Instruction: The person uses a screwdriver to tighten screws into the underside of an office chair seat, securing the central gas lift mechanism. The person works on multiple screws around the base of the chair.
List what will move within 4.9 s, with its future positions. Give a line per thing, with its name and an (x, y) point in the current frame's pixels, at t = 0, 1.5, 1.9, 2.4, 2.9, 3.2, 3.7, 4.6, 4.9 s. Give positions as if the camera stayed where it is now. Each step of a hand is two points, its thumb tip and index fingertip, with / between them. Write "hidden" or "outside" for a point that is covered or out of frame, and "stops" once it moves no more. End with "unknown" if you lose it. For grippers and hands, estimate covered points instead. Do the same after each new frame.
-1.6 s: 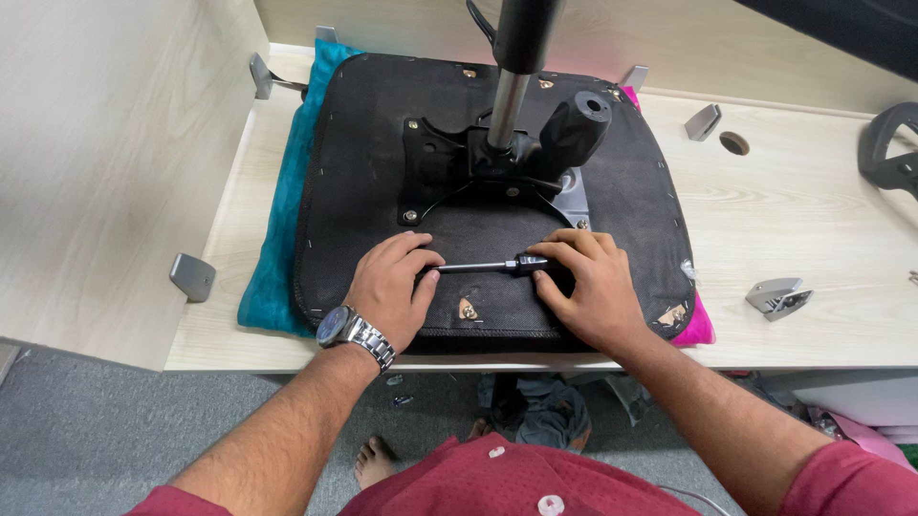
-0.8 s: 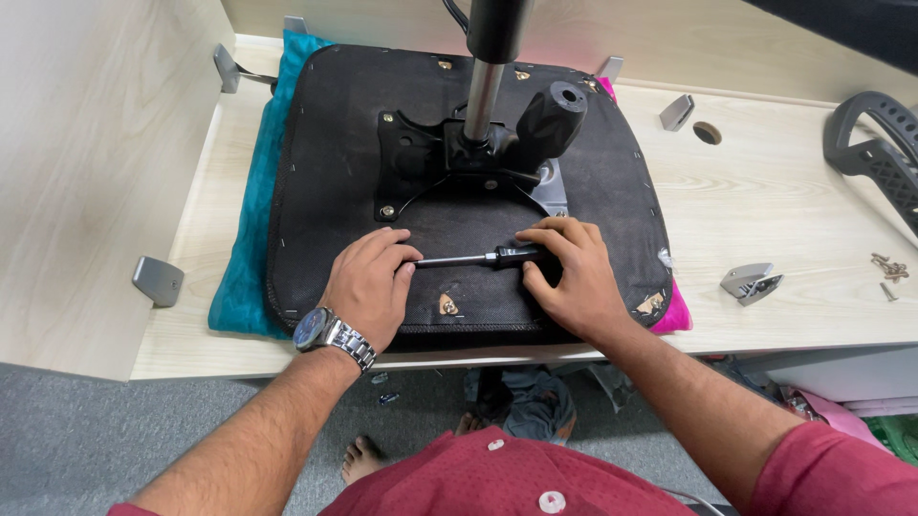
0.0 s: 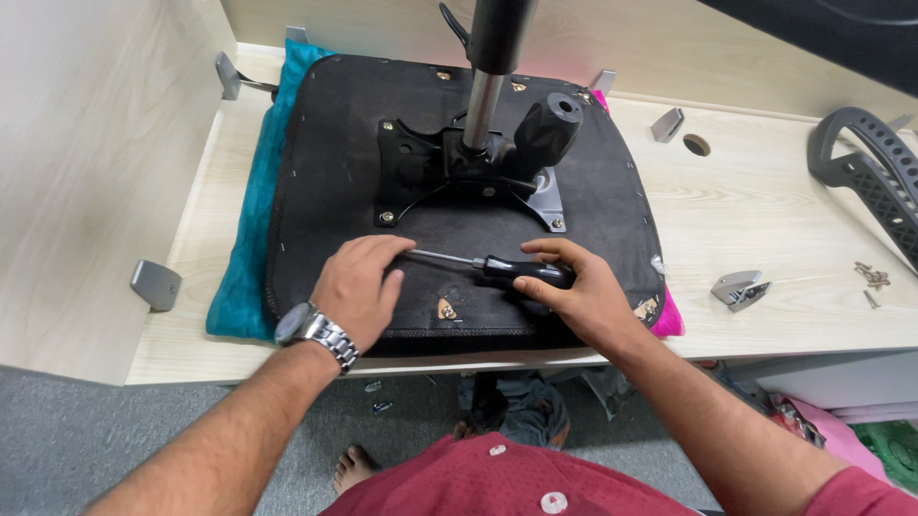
black-handled screwdriver: (492, 267) (518, 260) (524, 239) (511, 233) (497, 228) (490, 235) (478, 237) stops
left hand: (399, 272)/(406, 244) (426, 307)/(424, 290) (450, 305)/(458, 297) (449, 303)/(454, 297) (455, 315)/(459, 295) (457, 311)/(454, 303) (461, 315)/(445, 312) (463, 318)/(452, 310) (463, 319)/(454, 310)
right hand: (519, 285)/(523, 249) (562, 224)/(561, 239) (514, 220)/(542, 183) (493, 222)/(528, 167) (466, 252)/(482, 192) (462, 274)/(464, 209) (469, 267)/(458, 208) (455, 274)/(463, 224) (448, 272)/(465, 234)

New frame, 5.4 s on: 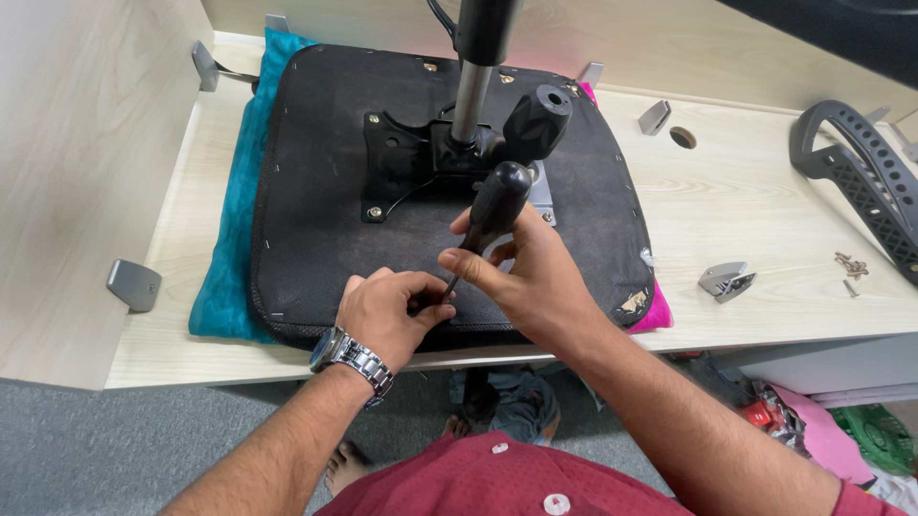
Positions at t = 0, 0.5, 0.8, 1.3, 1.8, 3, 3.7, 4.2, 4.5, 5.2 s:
right hand: (446, 261)/(462, 227) (452, 255)/(465, 221) (459, 248)/(466, 194) (459, 245)/(476, 192) (452, 255)/(464, 198) (453, 264)/(461, 200) (440, 257)/(448, 204) (443, 259)/(452, 218) (456, 252)/(462, 193) (447, 258)/(460, 222)

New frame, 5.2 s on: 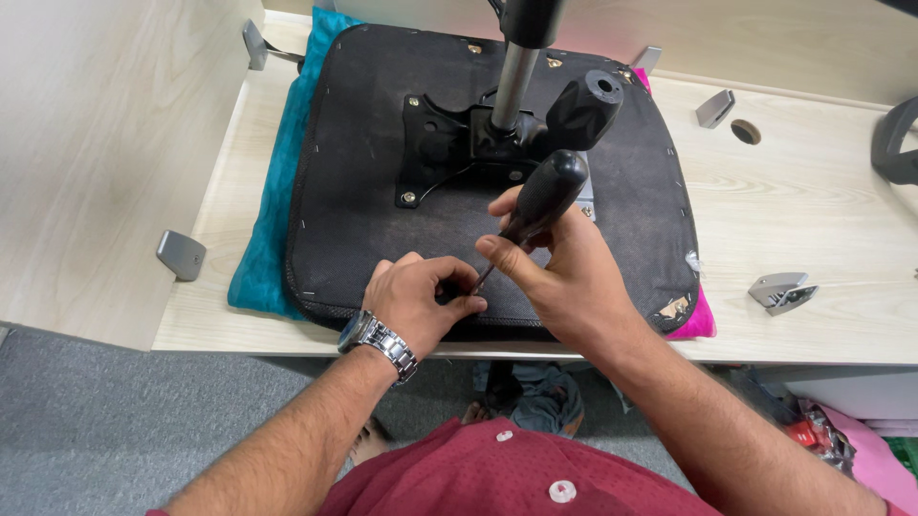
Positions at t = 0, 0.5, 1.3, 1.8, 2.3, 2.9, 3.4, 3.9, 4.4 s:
right hand: (482, 250)/(497, 213) (483, 248)/(498, 213) (492, 239)/(509, 181) (488, 244)/(507, 177) (493, 249)/(510, 178) (485, 247)/(501, 204) (482, 248)/(502, 190) (483, 247)/(501, 195) (484, 252)/(505, 205)

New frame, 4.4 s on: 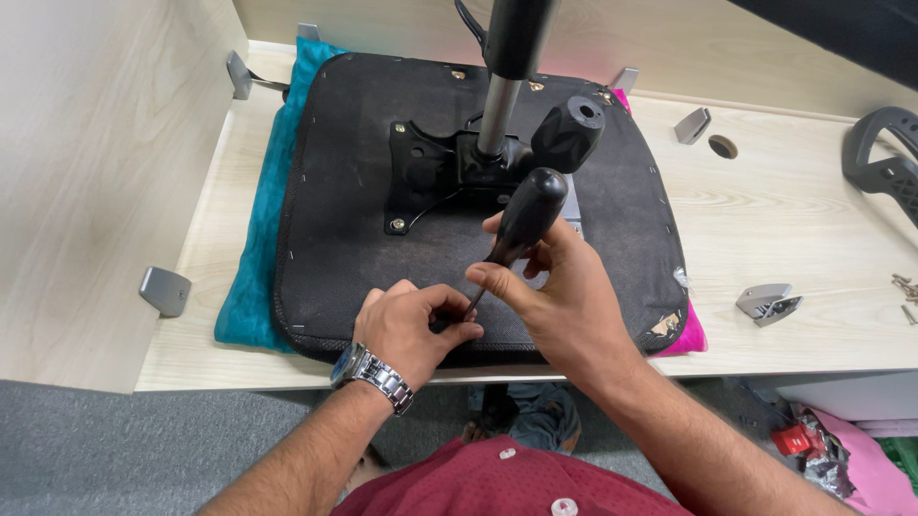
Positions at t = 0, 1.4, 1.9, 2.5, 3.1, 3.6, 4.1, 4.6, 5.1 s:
right hand: (474, 279)/(493, 230) (462, 285)/(479, 248) (468, 284)/(477, 247) (468, 283)/(478, 246) (486, 278)/(495, 217) (478, 280)/(493, 216) (474, 283)/(489, 229) (472, 285)/(489, 234) (477, 283)/(499, 236)

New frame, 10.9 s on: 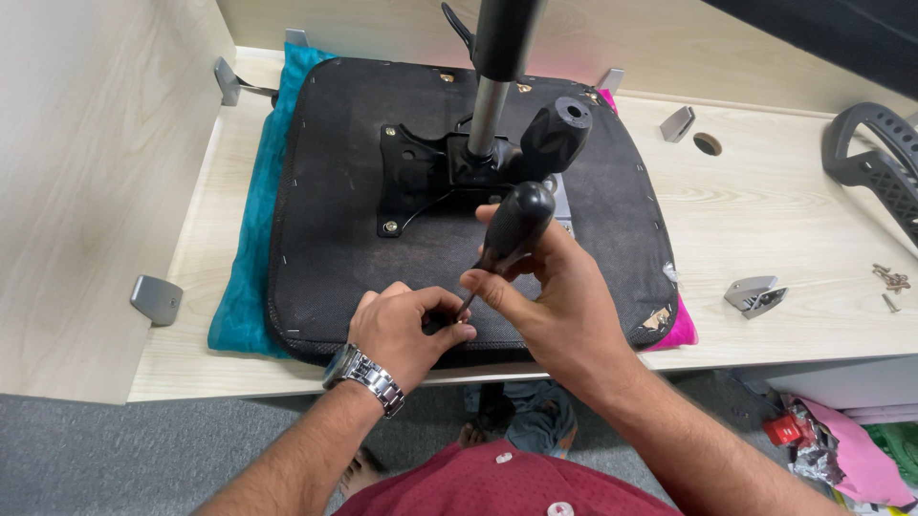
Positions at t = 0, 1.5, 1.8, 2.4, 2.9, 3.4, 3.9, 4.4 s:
right hand: (470, 288)/(483, 226) (469, 281)/(483, 217) (473, 272)/(485, 222) (468, 284)/(489, 243) (468, 286)/(489, 247) (466, 281)/(485, 236) (467, 285)/(490, 229) (474, 285)/(483, 233)

